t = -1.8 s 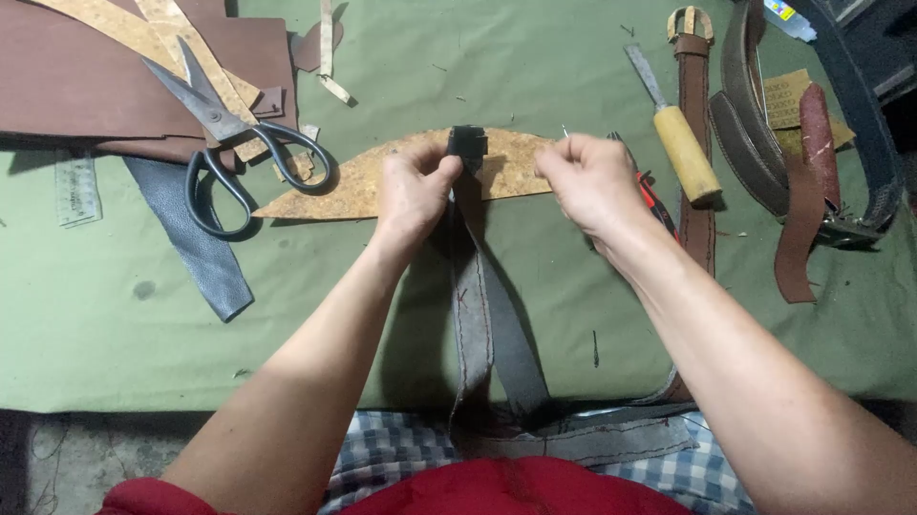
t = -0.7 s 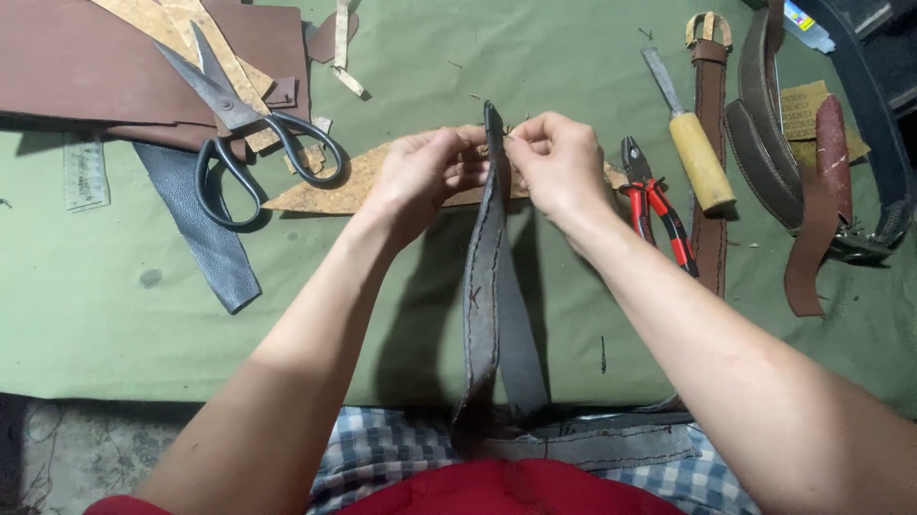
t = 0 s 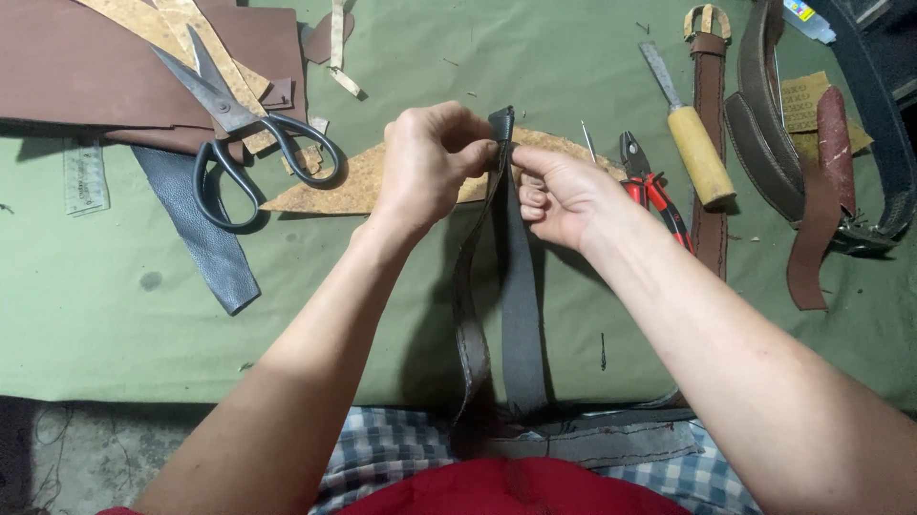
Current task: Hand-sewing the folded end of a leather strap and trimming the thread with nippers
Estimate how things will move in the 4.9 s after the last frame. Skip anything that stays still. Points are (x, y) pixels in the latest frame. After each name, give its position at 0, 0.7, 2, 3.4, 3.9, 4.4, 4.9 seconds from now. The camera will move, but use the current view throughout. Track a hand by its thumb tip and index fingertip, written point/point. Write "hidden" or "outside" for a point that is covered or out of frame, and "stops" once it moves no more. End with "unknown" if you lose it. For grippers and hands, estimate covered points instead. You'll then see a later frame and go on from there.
black stitched leather strap: (484, 257) (484, 260) (494, 266) stops
left hand: (492, 150)/(495, 131) (493, 145)/(492, 136) (491, 159)/(491, 158) (426, 143)/(426, 124) (478, 154)/(476, 156) stops
right hand: (499, 154)/(524, 163) (501, 156)/(538, 169) (512, 149)/(545, 174) (496, 169)/(525, 178) stops

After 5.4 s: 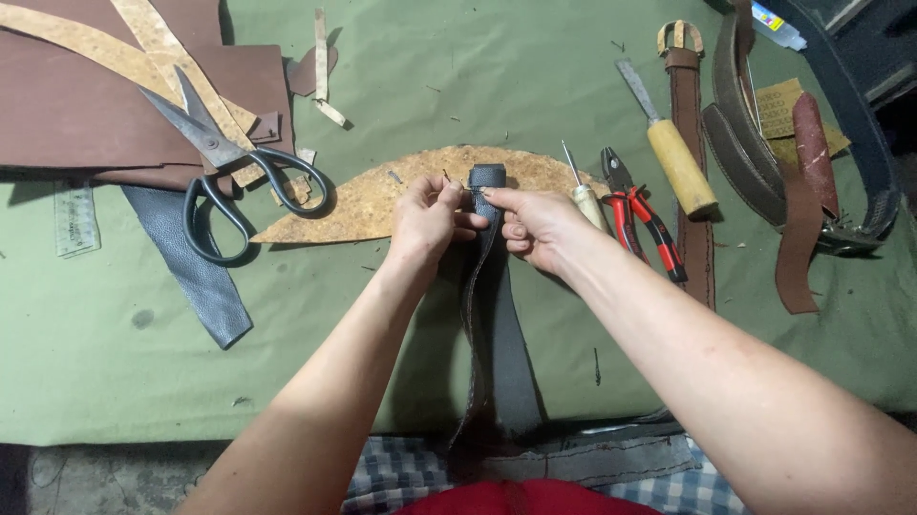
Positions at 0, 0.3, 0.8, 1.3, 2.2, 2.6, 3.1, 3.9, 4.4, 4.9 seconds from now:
thin dark sewing thread: (463, 187) (461, 188) (461, 188) (457, 191) (445, 195) (444, 194) (444, 197) (458, 185) (462, 194) hidden
left hand: (455, 182)/(458, 190) (454, 183)/(457, 190) (451, 182)/(456, 191) (444, 185)/(449, 192) (422, 188)/(431, 192) (423, 190)/(429, 194) (423, 190)/(430, 195) (436, 176)/(432, 178) (450, 183)/(440, 181) (472, 197)/(467, 201)
right hand: (479, 191)/(502, 200) (479, 193)/(498, 199) (482, 194)/(496, 198) (482, 197)/(487, 196) (473, 212)/(479, 211) (474, 207)/(481, 209) (476, 204)/(484, 206) (486, 190)/(491, 201) (483, 193)/(488, 199) (483, 200)/(490, 202)

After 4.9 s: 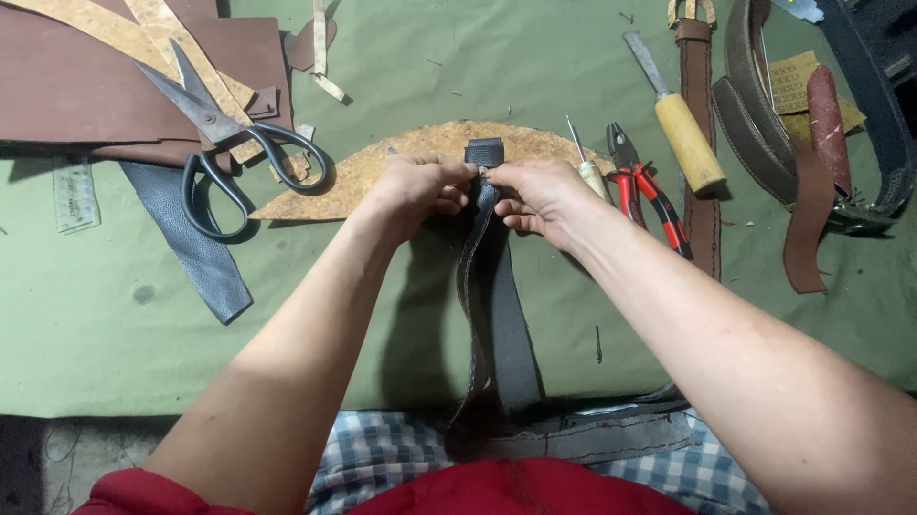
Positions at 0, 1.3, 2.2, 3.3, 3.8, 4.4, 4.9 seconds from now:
left hand: (472, 171)/(467, 176) (464, 185)/(477, 170) (474, 187)/(474, 180) (467, 177)/(465, 177) (467, 189)/(468, 181) (476, 180)/(459, 175) (477, 184)/(465, 179)

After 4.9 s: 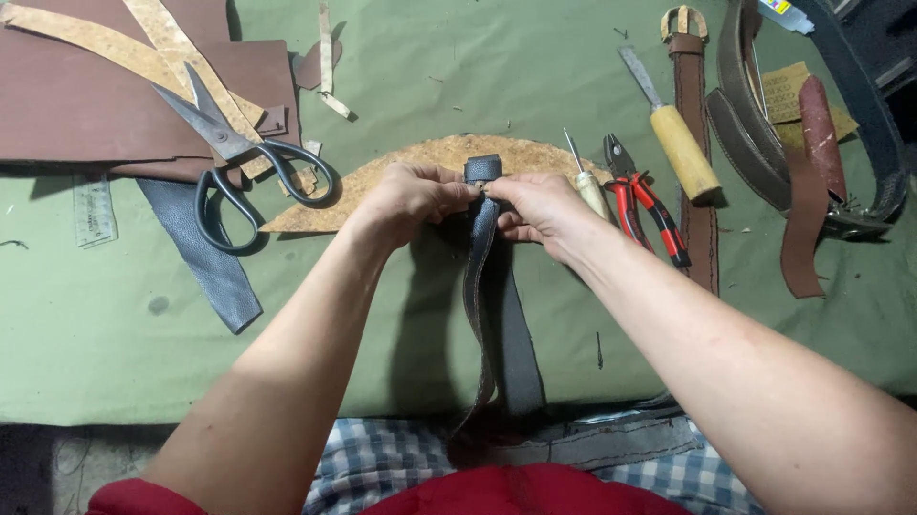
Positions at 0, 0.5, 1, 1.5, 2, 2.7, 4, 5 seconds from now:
black stitched leather strap: (481, 283) (480, 281) (480, 278) (478, 278) (475, 263) (497, 250) (499, 260) (494, 262)
left hand: (479, 194)/(467, 189) (478, 193)/(469, 190) (472, 183)/(460, 186) (462, 183)/(459, 185) (461, 161)/(462, 168) (451, 125)/(450, 126) (485, 145)/(474, 144) (476, 139)/(468, 143)
right hand: (483, 191)/(487, 193) (481, 189)/(488, 190) (490, 178)/(495, 184) (483, 185)/(492, 197) (486, 185)/(487, 194) (553, 142)/(561, 153) (479, 133)/(491, 134) (494, 123)/(492, 130)

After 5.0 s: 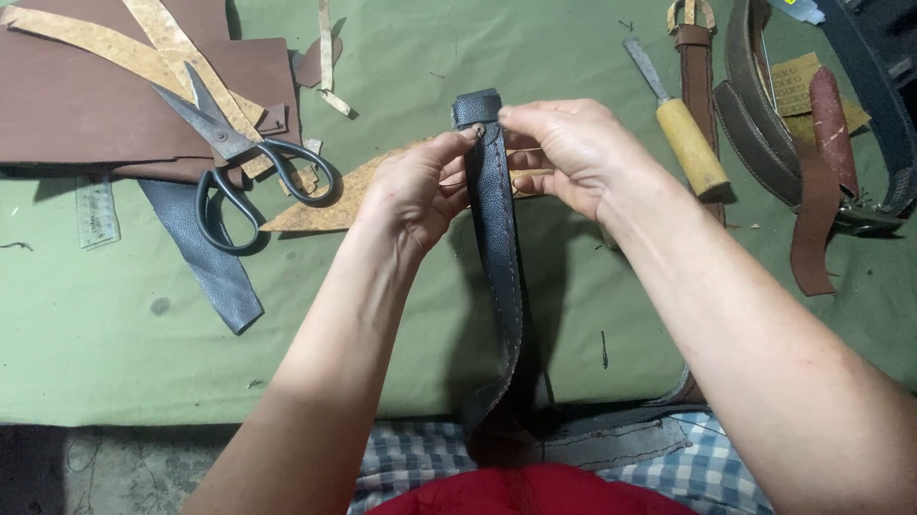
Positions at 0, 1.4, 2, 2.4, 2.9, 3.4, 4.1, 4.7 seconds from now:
black stitched leather strap: (497, 257) (488, 268) (483, 269) (486, 271) (495, 274) (481, 269) stops
thin dark sewing thread: hidden (469, 158) (468, 157) (479, 133) (506, 128) (492, 174) stops
left hand: (477, 133)/(470, 137) (455, 152)/(441, 154) (449, 156)/(442, 158) (454, 160)/(445, 162) (478, 160)/(477, 173) (464, 157)/(460, 151) (459, 161)/(453, 157) (455, 161)/(450, 157)
right hand: (496, 117)/(494, 123) (474, 180)/(485, 175) (480, 165)/(477, 173) (494, 118)/(498, 128) (518, 115)/(511, 118) (508, 181)/(502, 187) (511, 184)/(509, 190) (505, 183)/(508, 183)

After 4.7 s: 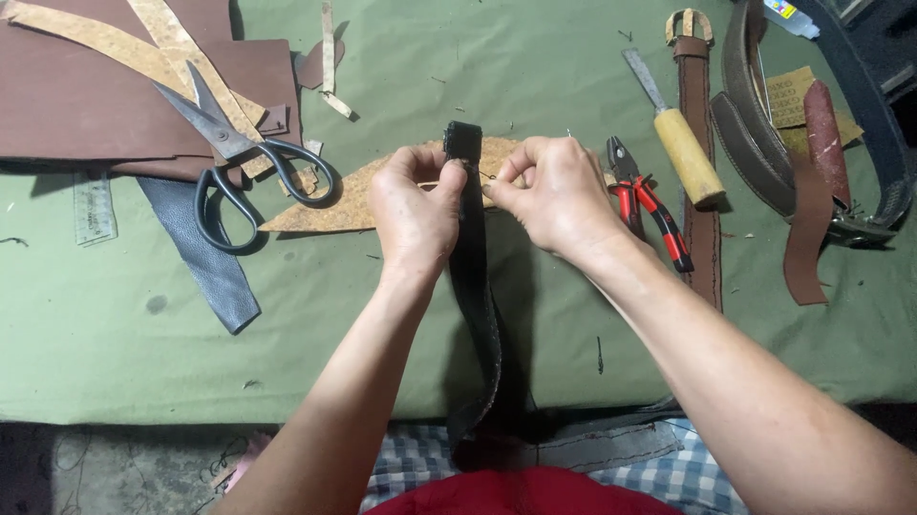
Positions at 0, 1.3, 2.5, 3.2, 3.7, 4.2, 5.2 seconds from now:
black stitched leather strap: (470, 275) (471, 273) (453, 266) (454, 270) (498, 286) (483, 274) (480, 275)
thin dark sewing thread: (484, 176) (481, 163) (461, 178) (455, 163) (513, 130) (495, 169) (492, 171)
left hand: (451, 166)/(446, 161) (447, 160)/(442, 158) (409, 147)/(404, 144) (417, 152)/(411, 150) (484, 176)/(476, 189) (455, 164)/(453, 161) (457, 167)/(451, 163)
right hand: (500, 189)/(503, 188) (498, 168)/(502, 129) (477, 187)/(478, 190) (466, 169)/(471, 183) (517, 110)/(528, 114) (509, 166)/(502, 173) (511, 188)/(510, 180)

